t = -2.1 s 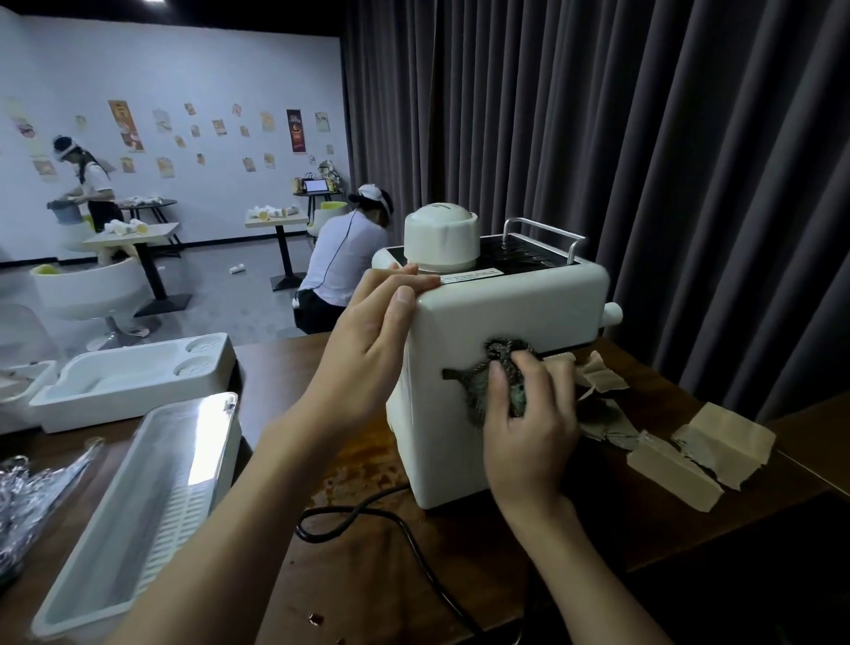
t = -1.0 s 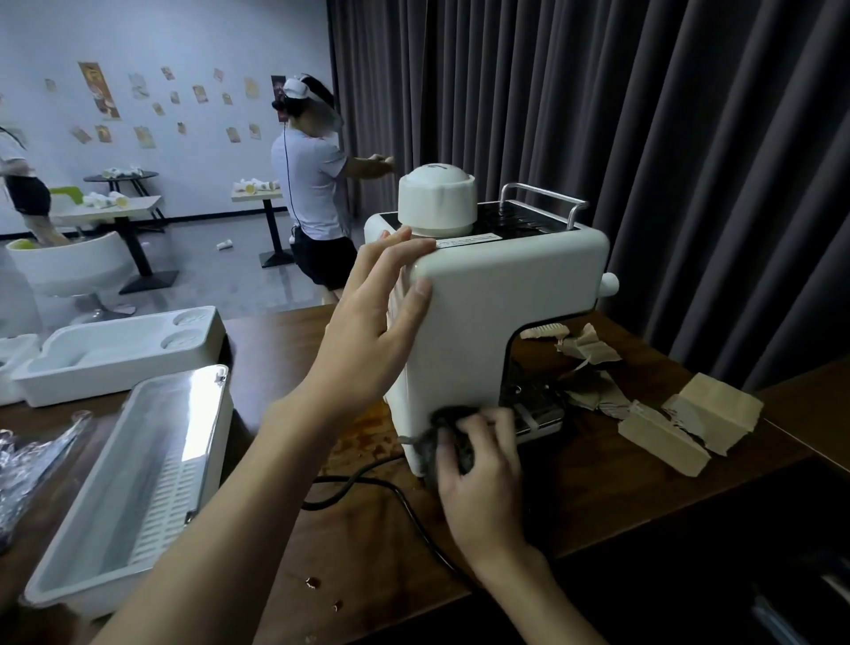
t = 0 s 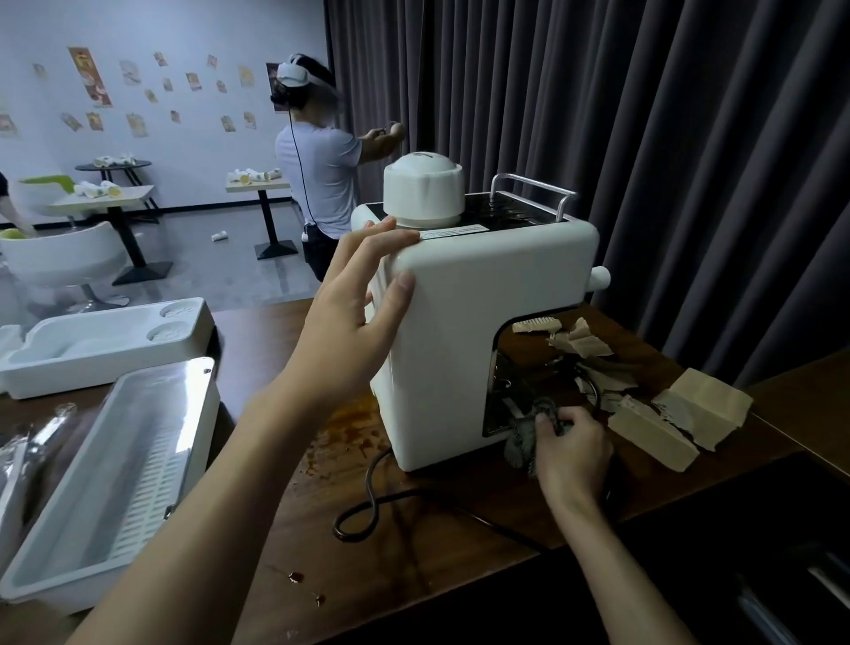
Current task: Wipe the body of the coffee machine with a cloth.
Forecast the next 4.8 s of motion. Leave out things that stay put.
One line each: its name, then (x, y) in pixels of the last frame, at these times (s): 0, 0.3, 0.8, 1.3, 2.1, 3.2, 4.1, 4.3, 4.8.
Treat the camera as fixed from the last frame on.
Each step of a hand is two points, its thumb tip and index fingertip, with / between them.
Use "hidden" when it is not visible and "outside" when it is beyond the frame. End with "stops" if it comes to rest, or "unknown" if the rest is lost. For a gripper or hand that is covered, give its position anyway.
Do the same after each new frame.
dark green patterned cloth: (530, 434) (513, 422) (454, 455) (450, 451) (446, 420) (485, 288) (539, 229) (521, 220) (521, 222)
left hand: (412, 270)/(419, 240) (411, 269)/(419, 237) (413, 271)/(421, 239) (401, 269)/(422, 233) (400, 296)/(409, 231) (424, 269)/(418, 238) (433, 232)/(412, 200) (434, 191)/(395, 136) (453, 199)/(399, 160)
right hand: (541, 414)/(553, 407) (498, 426)/(534, 408) (432, 455)/(464, 443) (431, 449)/(451, 444) (422, 421)/(446, 405) (481, 290)/(492, 259) (531, 219)/(529, 194) (508, 207)/(503, 193) (496, 214)/(500, 200)

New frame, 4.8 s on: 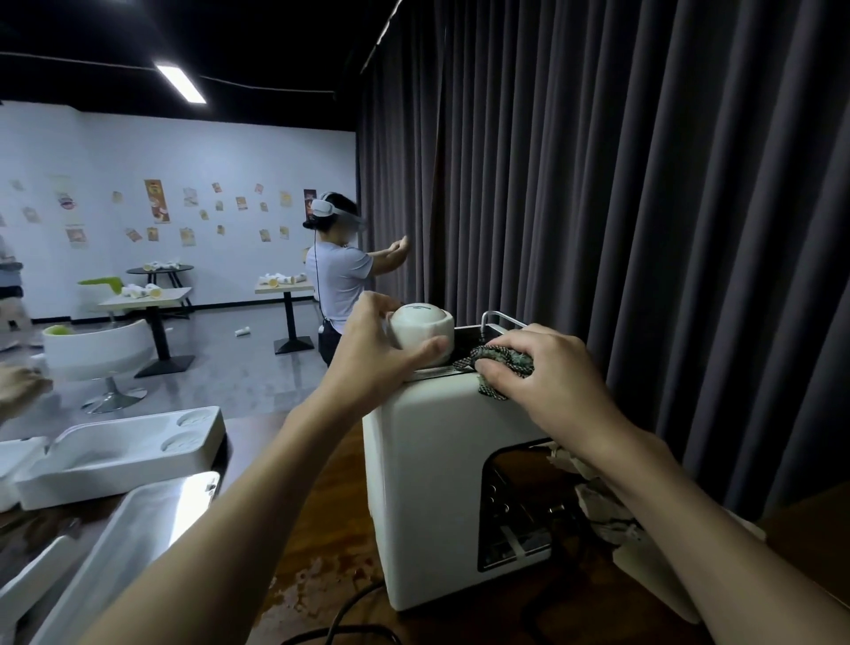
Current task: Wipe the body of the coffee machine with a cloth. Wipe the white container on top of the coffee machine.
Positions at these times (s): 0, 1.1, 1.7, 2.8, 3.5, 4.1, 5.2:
dark green patterned cloth: (501, 364) (501, 365) (500, 366) (509, 366) (734, 435) (826, 529) outside
round white container: (421, 334) (421, 331) (420, 330) (429, 293) (665, 455) (764, 522) (786, 507)
left hand: (443, 342)/(400, 307) (449, 346)/(393, 285) (450, 345)/(398, 274) (440, 315)/(413, 277) (701, 489)/(668, 411) (806, 570)/(729, 470) (782, 494)/(723, 457)
right hand: (478, 358)/(482, 344) (479, 360)/(483, 347) (478, 358)/(484, 345) (493, 369)/(490, 340) (699, 436)/(675, 396) (808, 516)/(762, 484) (842, 491)/(803, 444)

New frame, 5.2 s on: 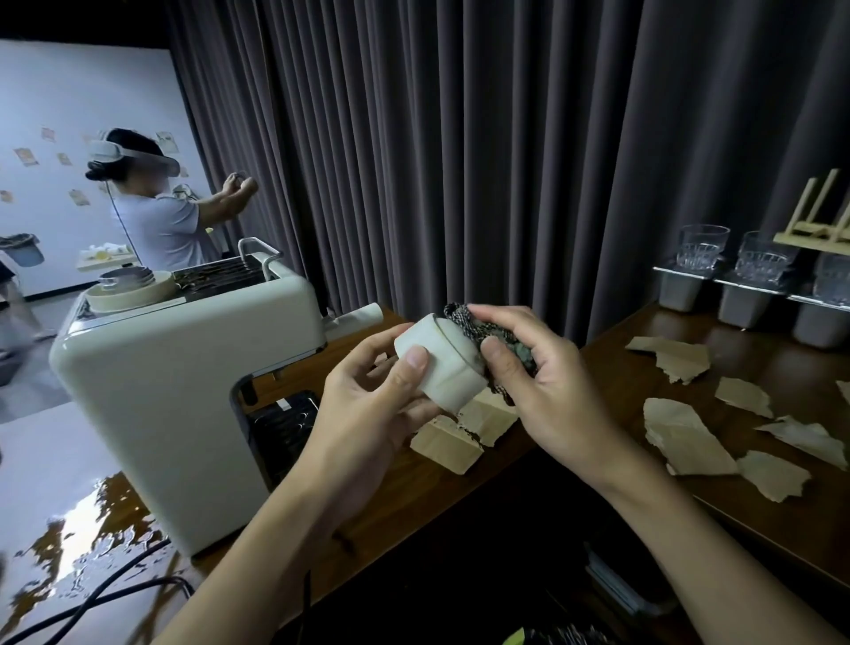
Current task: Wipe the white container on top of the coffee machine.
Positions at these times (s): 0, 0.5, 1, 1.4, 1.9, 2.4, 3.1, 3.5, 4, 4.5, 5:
dark green patterned cloth: (491, 340) (466, 353) (464, 356) (468, 358) (444, 355) (475, 345) (483, 349) (471, 346) (467, 343) (441, 349) (441, 355)
round white container: (441, 362) (444, 376) (447, 389) (439, 380) (410, 371) (421, 354) (419, 348) (411, 353) (410, 354) (396, 355) (395, 365)
left hand: (424, 351)/(421, 333) (443, 386)/(432, 335) (446, 410)/(439, 346) (437, 407)/(421, 338) (434, 397)/(431, 332) (428, 393)/(422, 310) (412, 375)/(412, 314) (415, 348)/(415, 311) (392, 334)/(410, 299) (379, 340)/(394, 318) (390, 347)/(384, 334)
right hand: (481, 338)/(466, 306) (467, 366)/(434, 341) (453, 359)/(423, 340) (450, 355)/(430, 325) (419, 356)/(403, 327) (455, 334)/(440, 298) (461, 341)/(449, 297) (446, 352)/(435, 310) (443, 352)/(434, 305) (419, 364)/(404, 319) (427, 365)/(411, 324)

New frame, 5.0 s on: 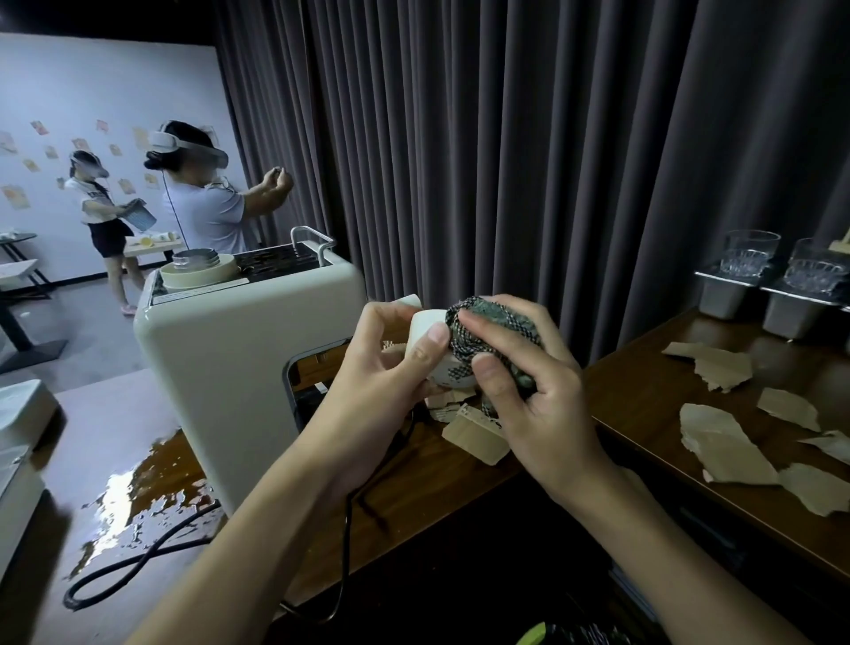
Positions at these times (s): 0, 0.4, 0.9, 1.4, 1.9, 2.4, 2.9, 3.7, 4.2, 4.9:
dark green patterned cloth: (491, 340) (515, 332) (519, 326) (531, 317) (512, 311) (483, 317) (476, 318) (463, 325) (457, 344) (389, 305)
round white container: (445, 348) (458, 343) (461, 339) (467, 318) (447, 320) (429, 332) (425, 336) (442, 380) (410, 347) (311, 318)
left hand: (444, 331)/(433, 319) (435, 316)/(446, 341) (440, 329)/(445, 335) (435, 329)/(424, 305) (440, 325)/(428, 311) (444, 321)/(424, 313) (427, 322)/(425, 285) (439, 382)/(437, 308) (422, 355)/(404, 325) (352, 350)/(294, 275)
right hand: (478, 350)/(463, 310) (500, 338)/(495, 291) (506, 329)/(499, 284) (514, 321)/(513, 270) (496, 318)/(487, 270) (475, 328)/(459, 282) (463, 330)/(446, 288) (461, 312)/(445, 300) (454, 343)/(436, 307) (379, 304)/(359, 277)

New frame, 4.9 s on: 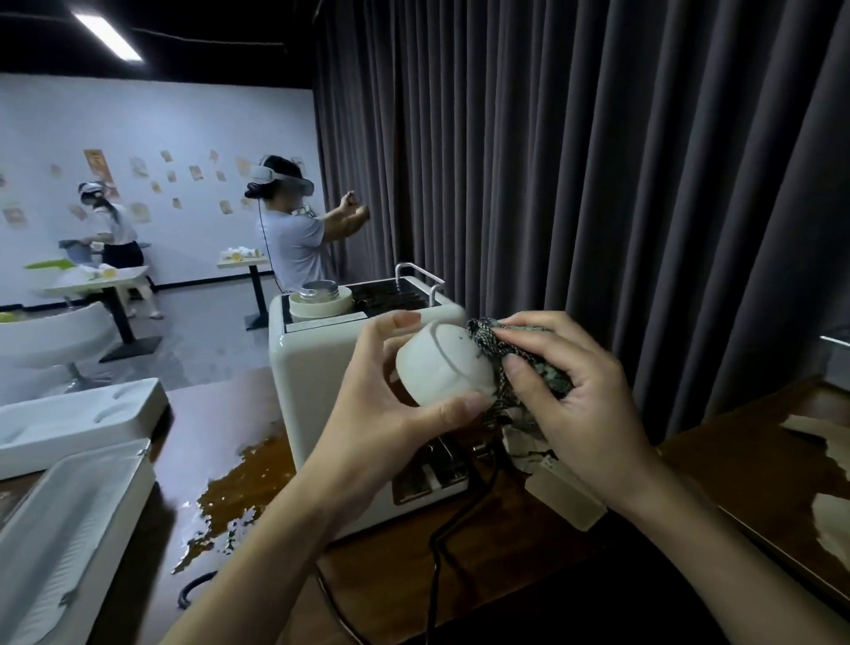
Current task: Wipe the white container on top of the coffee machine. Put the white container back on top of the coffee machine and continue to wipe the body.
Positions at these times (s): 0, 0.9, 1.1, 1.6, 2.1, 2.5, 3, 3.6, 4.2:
dark green patterned cloth: (518, 359) (402, 304) stops
round white container: (445, 366) (320, 280) stops
left hand: (488, 404)/(428, 321) (343, 275)/(311, 264) (346, 273)/(309, 264) (350, 280)/(303, 242) (332, 284)/(292, 233) (342, 277)/(286, 240) (336, 279)/(282, 237) (331, 278)/(279, 247) (342, 285)/(291, 255)
right hand: (508, 356)/(489, 328) (383, 293)/(383, 290) (381, 296)/(385, 292) (386, 292)/(387, 289) stops

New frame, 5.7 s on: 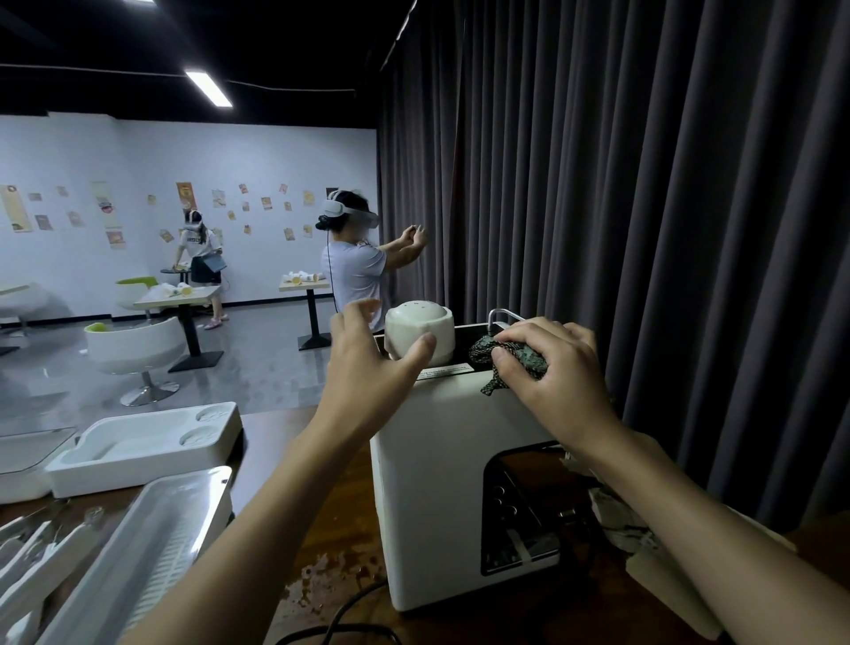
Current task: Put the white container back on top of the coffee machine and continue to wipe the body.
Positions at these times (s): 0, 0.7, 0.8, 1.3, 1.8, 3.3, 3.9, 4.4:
dark green patterned cloth: (506, 358) (507, 359) (508, 359) (507, 358) (506, 363) (499, 341) (474, 328) (491, 351)
left hand: (429, 336)/(380, 297) (428, 340)/(383, 297) (429, 343)/(386, 296) (426, 339)/(390, 295) (447, 338)/(407, 300) (448, 359)/(413, 303) stops
right hand: (496, 346)/(492, 341) (496, 345)/(492, 341) (496, 345)/(492, 341) (496, 344)/(492, 341) (493, 366)/(486, 340) (490, 350)/(480, 329) (464, 324)/(453, 312) (476, 352)/(465, 334)

